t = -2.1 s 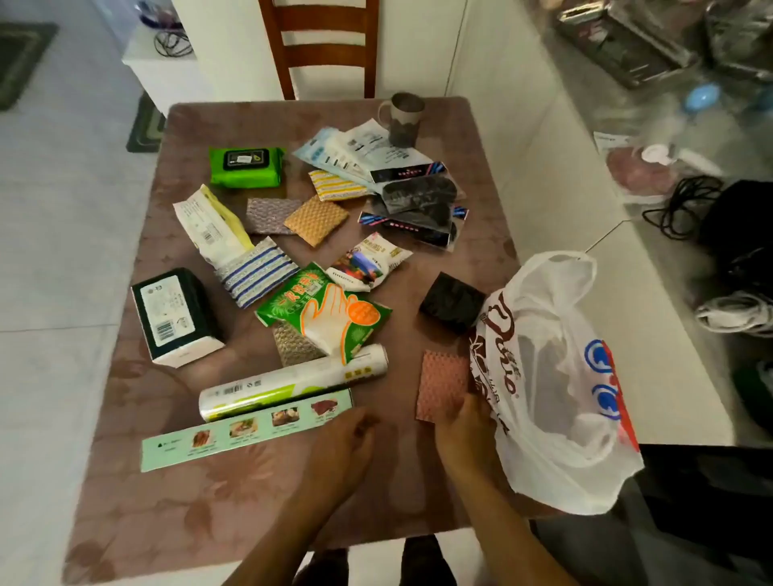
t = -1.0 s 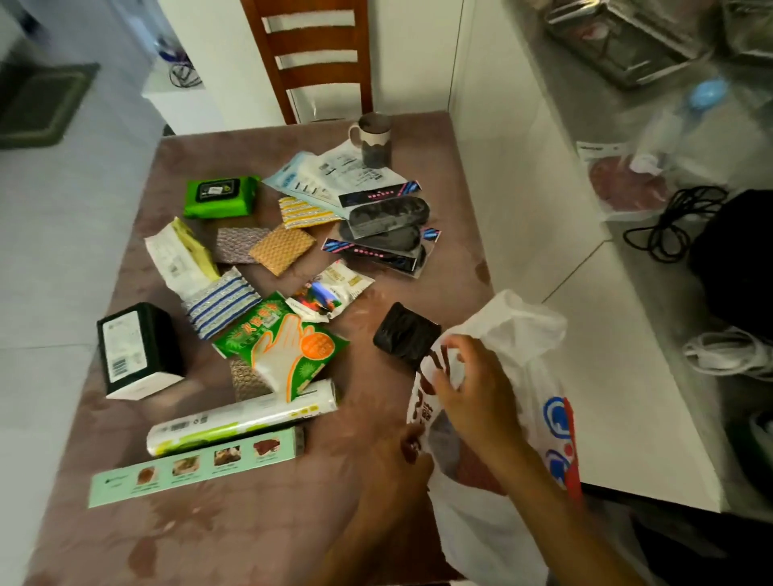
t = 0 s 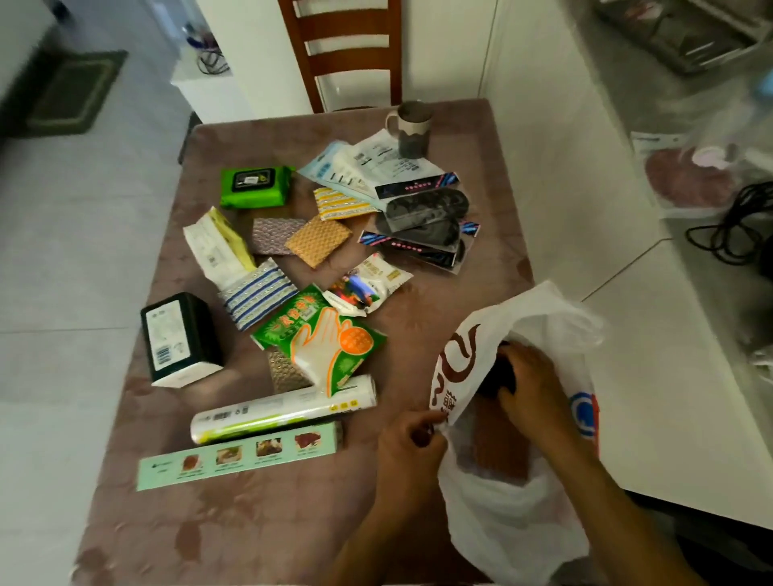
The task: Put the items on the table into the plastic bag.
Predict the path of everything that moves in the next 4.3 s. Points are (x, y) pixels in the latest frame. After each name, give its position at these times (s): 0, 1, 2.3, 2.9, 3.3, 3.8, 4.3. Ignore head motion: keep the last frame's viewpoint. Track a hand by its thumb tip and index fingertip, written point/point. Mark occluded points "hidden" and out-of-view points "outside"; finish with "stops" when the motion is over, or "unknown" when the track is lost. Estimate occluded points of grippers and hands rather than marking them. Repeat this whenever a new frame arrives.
white plastic bag: (513, 435) (500, 440) (516, 449) (547, 453) (508, 463) (479, 447) (479, 447)
black roll of bags: (498, 375) hidden hidden (483, 368) stops
green pack of disposable gloves: (320, 338) (382, 337) (479, 408) (481, 442) (592, 522) stops
long light green box: (239, 455) (239, 455) (239, 455) (239, 455) (239, 455) (228, 460) (400, 493)
left hand: (445, 436)/(452, 417) (380, 376)/(389, 353) (472, 524)/(498, 533) (462, 426)/(447, 391) (428, 412)/(423, 391) (289, 491)/(287, 440) (422, 438)/(413, 404)
right hand: (498, 381)/(499, 355) (472, 409)/(490, 366) (493, 410)/(513, 380) (488, 407)/(515, 373) (443, 326)/(449, 311) (420, 384)/(433, 422) (410, 489)/(426, 402)

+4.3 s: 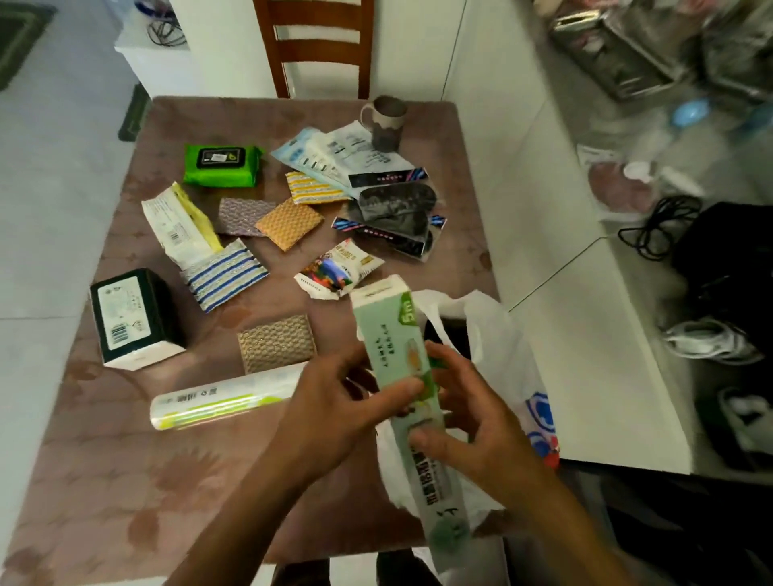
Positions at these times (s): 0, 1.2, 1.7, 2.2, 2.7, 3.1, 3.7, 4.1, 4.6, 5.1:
white plastic bag: (477, 399) (466, 439) (472, 397) (481, 433) (475, 385) (471, 390) (459, 384) (459, 384) (481, 396) (492, 397)
long light green box: (413, 417) (481, 388) (466, 379) (431, 365) stops
white and green cling film roll: (236, 396) (236, 396) (236, 396) (236, 396) (236, 396) (236, 396) (250, 391) (245, 392) (650, 300) (503, 373)
left hand: (421, 383)/(408, 359) (449, 385)/(438, 362) (436, 283)/(446, 234) (442, 393)/(436, 324) (418, 337)/(416, 258) (465, 431)/(477, 378) (328, 405)/(320, 373) (288, 388)/(267, 358) (474, 339)/(476, 314) (431, 315)/(454, 245)
right hand: (406, 432)/(418, 359) (448, 376)/(482, 339) (440, 414)/(458, 379) (482, 389)/(509, 339) (539, 330)/(547, 297) (467, 361)/(451, 336) (449, 319)/(443, 309) (440, 395)/(443, 390) (616, 279)/(677, 236) (471, 366)/(500, 329)

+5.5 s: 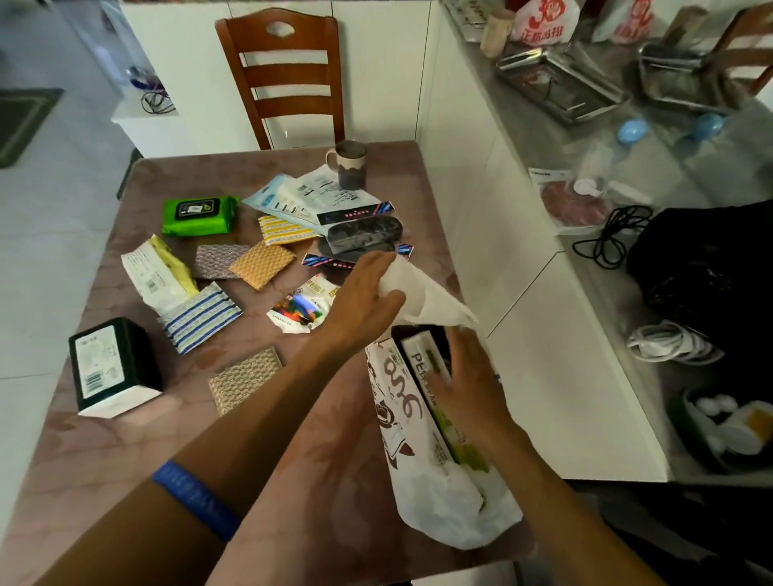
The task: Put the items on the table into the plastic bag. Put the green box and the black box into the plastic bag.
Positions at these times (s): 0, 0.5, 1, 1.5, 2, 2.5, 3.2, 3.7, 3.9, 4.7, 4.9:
white plastic bag: (441, 411) (391, 387) (391, 387) (442, 402) (432, 401) (432, 401) (432, 401) (448, 415) (440, 416) (451, 411) (447, 409)
beige scouring pad: (245, 379) (250, 378) (288, 365) (446, 370) (411, 415) stops
dark green tissue pack: (115, 367) (115, 367) (115, 367) (115, 367) (115, 367) (105, 358) (296, 349) (429, 357) (409, 329) (407, 365) (407, 365)
left hand: (404, 287)/(395, 249) (259, 397)/(246, 366) (278, 373)/(280, 356) (398, 441)/(419, 414) (329, 431)/(352, 414) (140, 364)/(73, 344) (239, 362)/(261, 306) (386, 374)/(370, 322) (365, 365)/(353, 303) (384, 350)/(386, 310) (387, 356)/(387, 311)
right hand: (425, 357)/(442, 319) (321, 312)/(321, 308) (349, 395)/(360, 368) (459, 345)/(465, 324) (396, 305)/(388, 300) (189, 363)/(195, 350) (280, 351)/(329, 289) (420, 393)/(432, 321) (405, 357)/(391, 299) (460, 317)/(455, 273) (462, 314)/(463, 301)

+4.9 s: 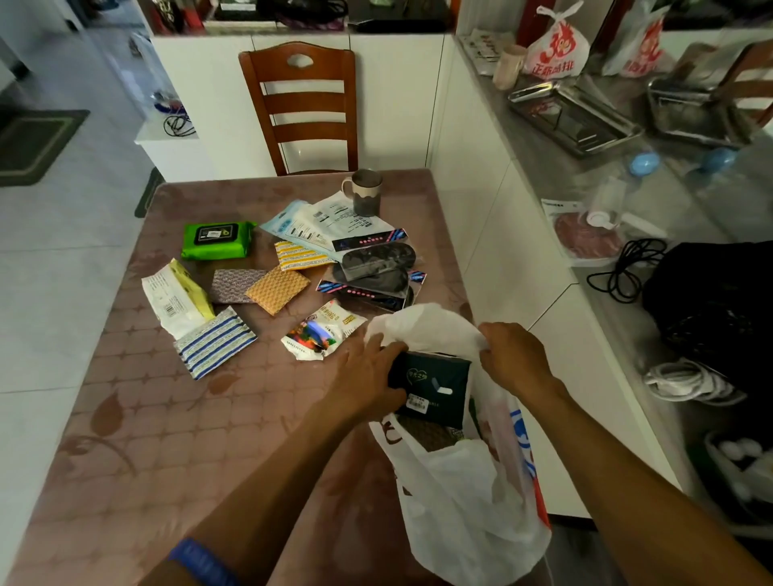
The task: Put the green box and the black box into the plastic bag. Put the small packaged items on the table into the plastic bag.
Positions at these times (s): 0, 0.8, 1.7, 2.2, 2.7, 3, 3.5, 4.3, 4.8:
white plastic bag: (459, 441) (451, 433) (438, 440) (465, 437) (466, 413) stops
blue striped scouring pad: (215, 342) (215, 342) (215, 342) (215, 342) (215, 342) (214, 337) (241, 342) (216, 335) (214, 335)
purple-grey scouring pad: (236, 286) (236, 286) (236, 286) (236, 286) (236, 286) (236, 286) (228, 284) (200, 365) (199, 386)
orange scouring pad: (277, 290) (277, 290) (277, 290) (277, 290) (277, 290) (277, 290) (273, 280) (244, 339) (221, 355)
left hand: (403, 390)/(403, 344) (415, 336)/(417, 298) (383, 509)/(408, 466) (380, 579)/(402, 562) (238, 392)/(252, 371) (182, 359)/(184, 348) (232, 337)/(220, 310) (201, 332)/(203, 327) (224, 348)/(216, 334)
right hand: (477, 348)/(478, 334) (432, 541)/(428, 511) (448, 526)/(430, 491) (573, 511)/(551, 491) (281, 359)/(272, 340) (207, 346)/(211, 337) (243, 302)/(244, 271) (248, 372)/(225, 326) (247, 352)/(243, 330)

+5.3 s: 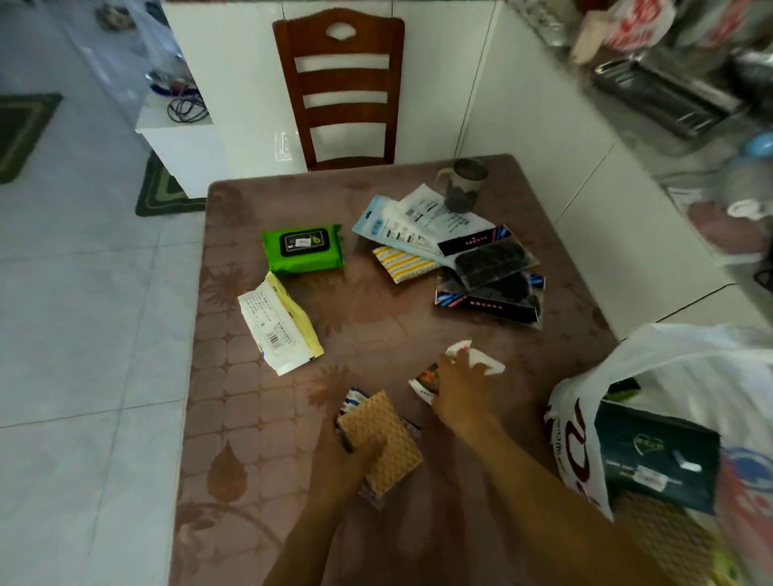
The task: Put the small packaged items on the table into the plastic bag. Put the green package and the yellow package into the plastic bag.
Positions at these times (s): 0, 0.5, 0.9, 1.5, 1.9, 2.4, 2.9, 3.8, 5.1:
white plastic bag: (670, 453) (670, 453) (670, 453) (722, 534) (737, 534) outside outside outside outside
blue striped scouring pad: (355, 402) (419, 492) outside outside outside outside outside hidden hidden
purple-grey scouring pad: (372, 494) (429, 561) (543, 577) outside outside (755, 570) stops
orange scouring pad: (380, 442) (415, 508) (751, 580) outside outside outside stops
small colorful white packet: (457, 370) (533, 555) outside outside outside hidden hidden hidden hidden
yellow and white wipes pack: (279, 324) (279, 324) (279, 324) (279, 324) (279, 324) (279, 324) (279, 324) (279, 324) (280, 306)
bright green wipes pack: (303, 249) (303, 249) (303, 249) (303, 249) (303, 249) (303, 249) (303, 249) (303, 249) (304, 270)
left hand: (388, 441)/(354, 414) (430, 505)/(389, 482) (716, 575)/(639, 499) outside/(746, 480) (759, 568)/(749, 467) (708, 466)/(719, 433) (719, 412)/(706, 327) (583, 442)/(536, 414) (326, 331)/(276, 292)
right hand: (439, 388)/(447, 349) (579, 551)/(590, 506) outside outside outside outside outside outside (308, 292)/(323, 251)

